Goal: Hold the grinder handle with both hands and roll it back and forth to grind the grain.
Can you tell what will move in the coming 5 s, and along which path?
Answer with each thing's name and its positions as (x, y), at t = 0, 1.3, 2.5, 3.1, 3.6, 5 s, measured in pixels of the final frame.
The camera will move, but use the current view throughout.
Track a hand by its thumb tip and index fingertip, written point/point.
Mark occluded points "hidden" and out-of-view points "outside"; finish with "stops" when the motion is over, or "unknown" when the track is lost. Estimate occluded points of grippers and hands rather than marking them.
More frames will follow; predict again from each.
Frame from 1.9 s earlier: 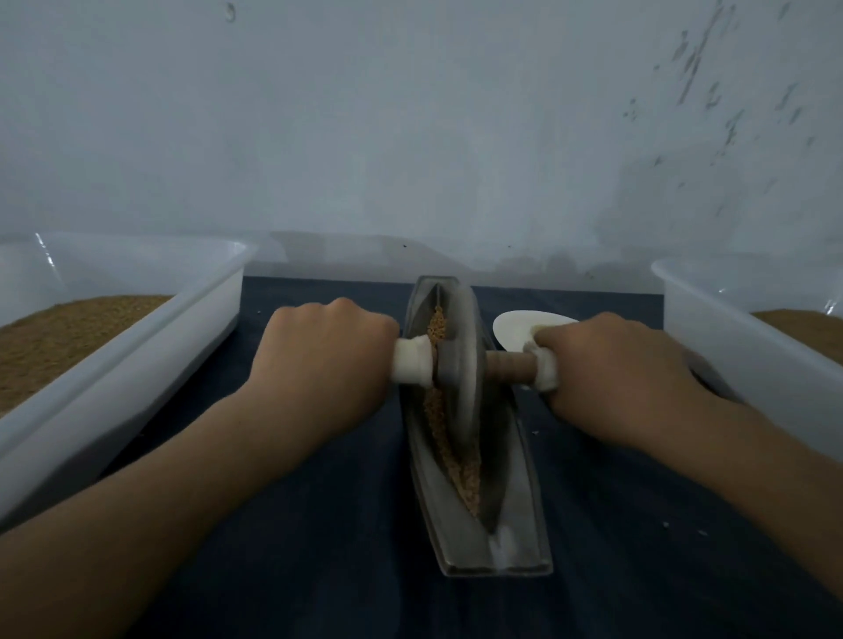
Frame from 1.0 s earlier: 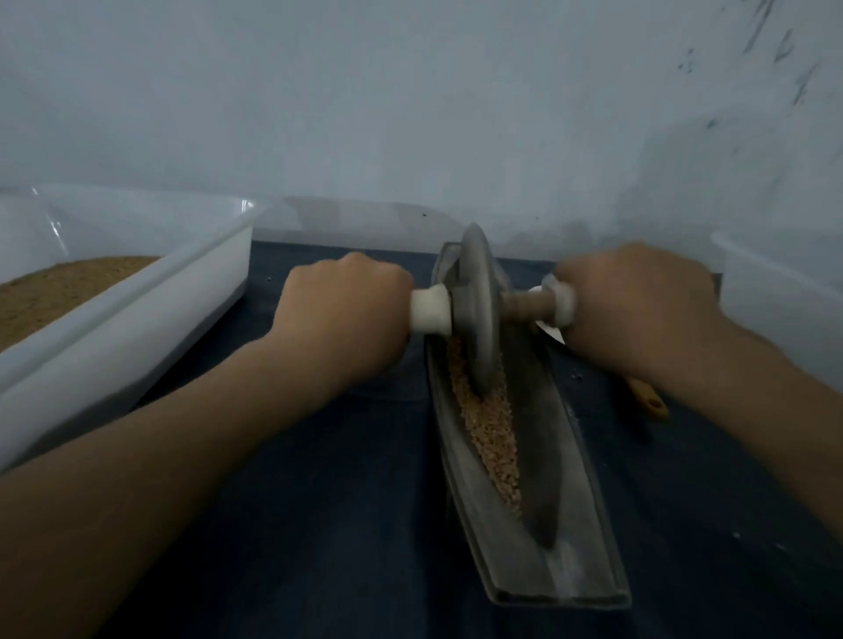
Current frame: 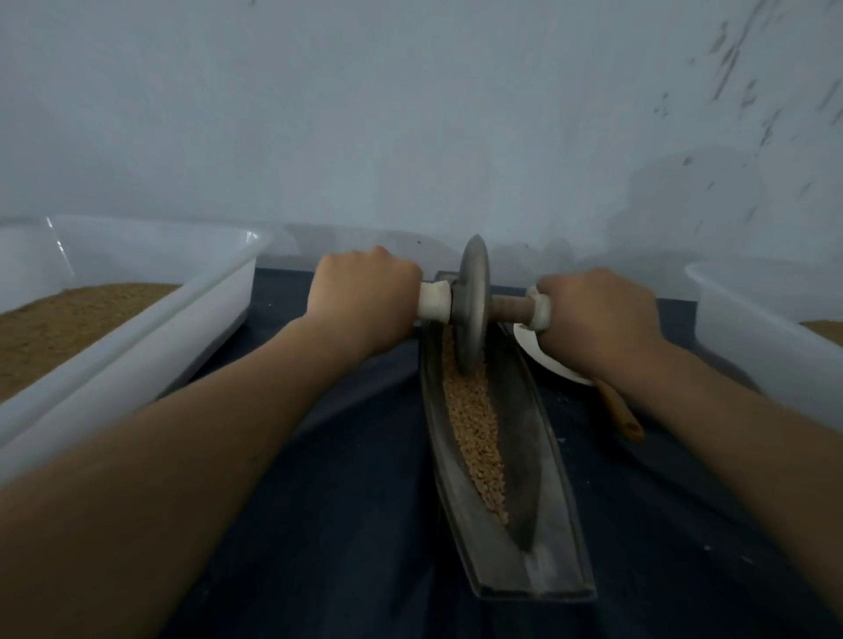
metal grinding wheel with wooden handle: (473, 304) (492, 384) (475, 300) (487, 355) (476, 334) (471, 313)
left hand: (404, 302)/(397, 290) (384, 386)/(375, 370) (397, 301)/(393, 294) (395, 347)/(391, 339) (399, 317)/(401, 311) (397, 310)/(391, 308)
right hand: (539, 308)/(556, 323) (600, 412)/(605, 402) (547, 318)/(560, 323) (562, 383)/(589, 374) (537, 354)/(560, 358) (528, 318)/(544, 324)

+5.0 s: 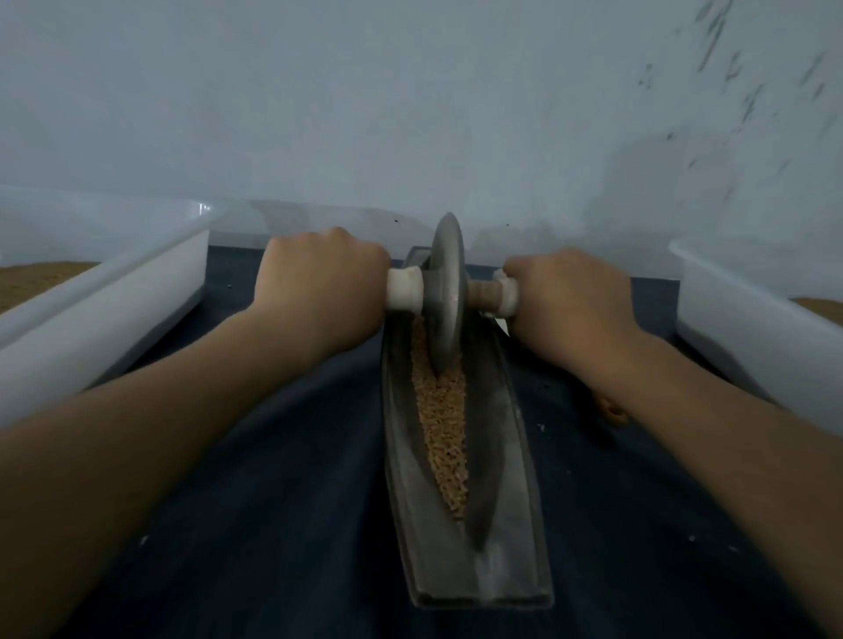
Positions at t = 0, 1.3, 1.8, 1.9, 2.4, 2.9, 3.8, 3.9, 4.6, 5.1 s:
metal grinding wheel with wooden handle: (447, 291) (463, 376) (453, 286) (453, 320) (447, 292) (474, 374) (459, 357) (444, 311) (463, 345) (448, 342)
left hand: (366, 289)/(360, 286) (349, 386)/(346, 361) (380, 269)/(381, 264) (374, 309)/(377, 299) (370, 290)/(373, 280) (345, 364)/(333, 349) (345, 364)/(332, 347) (363, 318)/(358, 303) (353, 350)/(346, 333) (360, 354)/(350, 342)
right hand: (508, 296)/(525, 302) (580, 409)/(590, 381) (492, 308)/(510, 303) (523, 340)/(529, 328) (499, 312)/(518, 312) (580, 422)/(595, 386) (559, 384)/(573, 372) (505, 325)/(523, 323) (542, 373)/(556, 368) (544, 366)/(556, 355)

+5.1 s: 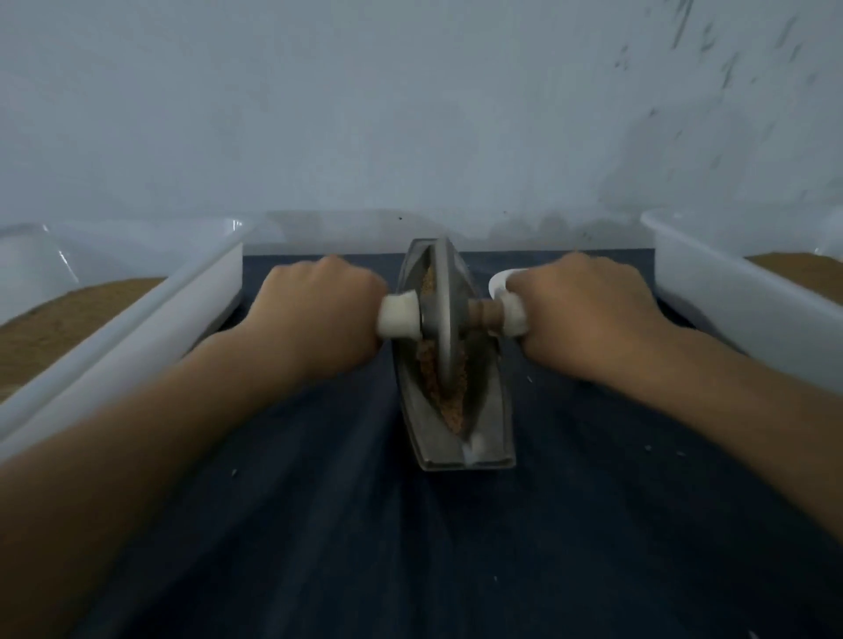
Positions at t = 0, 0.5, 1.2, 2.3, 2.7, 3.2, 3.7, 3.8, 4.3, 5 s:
metal grinding wheel with wooden handle: (445, 314) (440, 260) (444, 275) (447, 299) (436, 289) (471, 337) (442, 273) (452, 303) (449, 272) (439, 281)
left hand: (376, 329)/(367, 320) (380, 274)/(372, 265) (380, 279)/(373, 273) (376, 301)/(372, 293) (378, 302)/(371, 297) (368, 331)/(364, 322) (377, 270)/(377, 264) (371, 298)/(373, 291) (370, 269)/(372, 269) (375, 289)/(372, 284)
right hand: (527, 327)/(534, 316) (485, 277)/(499, 267) (495, 284)/(516, 284) (511, 306)/(514, 298) (502, 290)/(512, 286) (540, 359)/(554, 335) (491, 278)/(503, 273) (516, 319)/(526, 312) (496, 290)/(511, 290) (503, 285)/(512, 279)

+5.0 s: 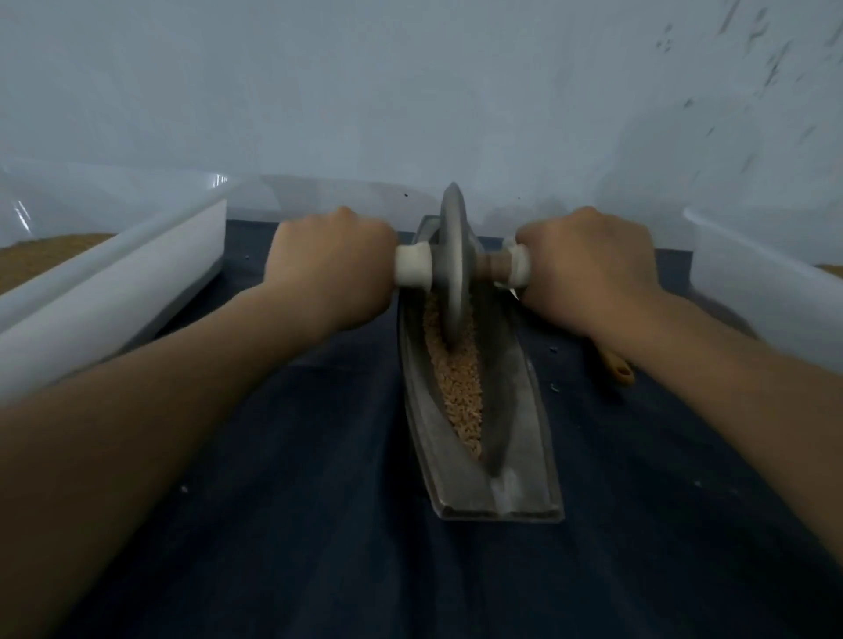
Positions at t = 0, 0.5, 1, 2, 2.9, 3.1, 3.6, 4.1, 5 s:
metal grinding wheel with wooden handle: (453, 265) (479, 327) (468, 260) (494, 330) (478, 312) (459, 248) (479, 317) (473, 276) (476, 326)
left hand: (379, 269)/(375, 263) (357, 324)/(353, 312) (384, 242)/(390, 236) (355, 312)/(365, 303) (363, 296)/(368, 288) (378, 249)/(382, 236) (368, 311)/(370, 298) (383, 252)/(386, 248) (365, 327)/(360, 315)
right hand: (526, 276)/(538, 270) (566, 335)/(612, 326) (522, 282)/(536, 280) (568, 369)/(574, 336) (545, 337)/(569, 328) (504, 271)/(529, 265) (556, 339)/(582, 329) (514, 291)/(537, 295) (565, 346)/(593, 331)

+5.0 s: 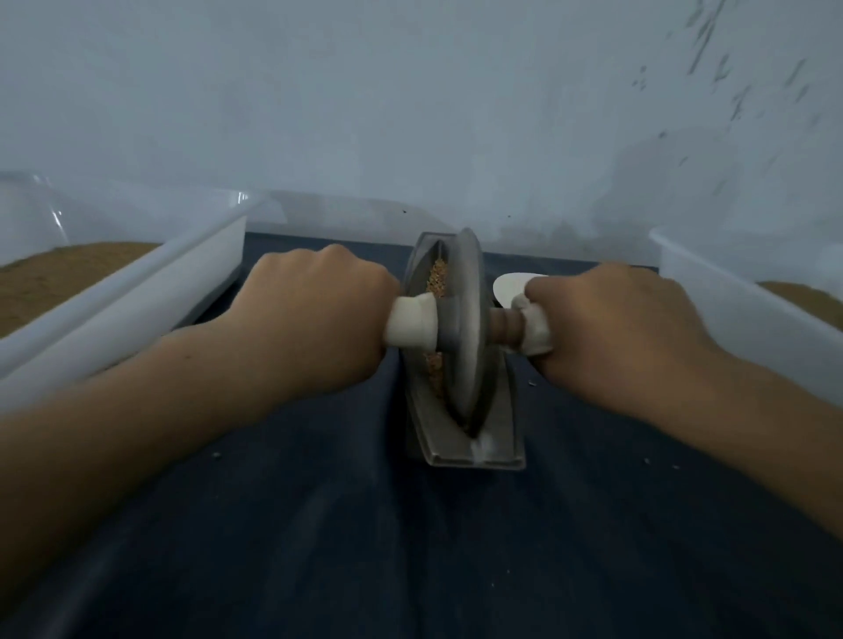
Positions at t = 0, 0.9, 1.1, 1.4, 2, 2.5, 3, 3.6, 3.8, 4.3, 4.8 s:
metal grinding wheel with wooden handle: (465, 324) (475, 319) (465, 285) (451, 276) (441, 263) (476, 317) (454, 276) (456, 255) (460, 288) (453, 272) (471, 325)
left hand: (371, 324)/(367, 313) (367, 317)/(364, 311) (379, 270)/(383, 267) (381, 274)/(381, 269) (384, 277)/(379, 268) (376, 304)/(374, 302) (384, 270)/(384, 262) (379, 249)/(380, 243) (377, 272)/(377, 268) (375, 269)/(372, 262) (350, 319)/(351, 308)
right hand: (540, 342)/(561, 329) (545, 353)/(564, 335) (516, 308)/(532, 309) (505, 287)/(514, 283) (504, 266)/(512, 267) (534, 340)/(561, 344) (506, 294)/(517, 291) (500, 275)/(517, 279) (519, 310)/(536, 309) (510, 288)/(523, 290) (548, 347)/(578, 349)

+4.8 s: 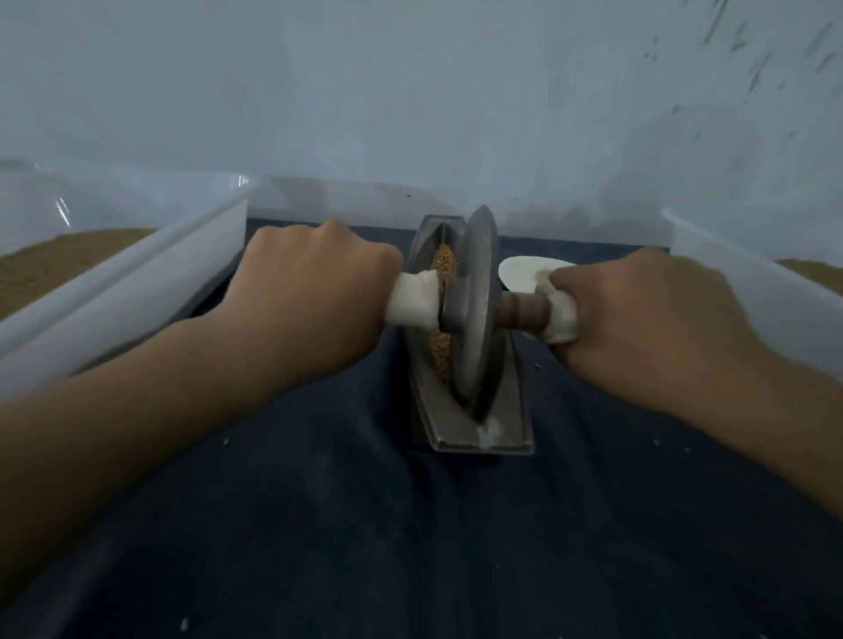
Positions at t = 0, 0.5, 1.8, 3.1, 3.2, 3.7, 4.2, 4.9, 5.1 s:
metal grinding wheel with wooden handle: (476, 306) (450, 241) (453, 272) (462, 280) (478, 298) (468, 237) (468, 277) (470, 291) (459, 270)
left hand: (353, 302)/(353, 291) (377, 241)/(376, 235) (379, 277)/(379, 270) (375, 284)/(379, 276) (367, 299)/(371, 289) (390, 224)/(394, 217) (383, 273)/(386, 260) (387, 302)/(383, 283) (395, 289)/(386, 270)
right hand: (554, 328)/(585, 329) (517, 256)/(518, 250) (523, 280)/(536, 272) (530, 300)/(539, 295) (547, 336)/(536, 319) (512, 268)/(525, 270) (529, 304)/(548, 301) (552, 345)/(522, 321) (535, 306)/(544, 296)

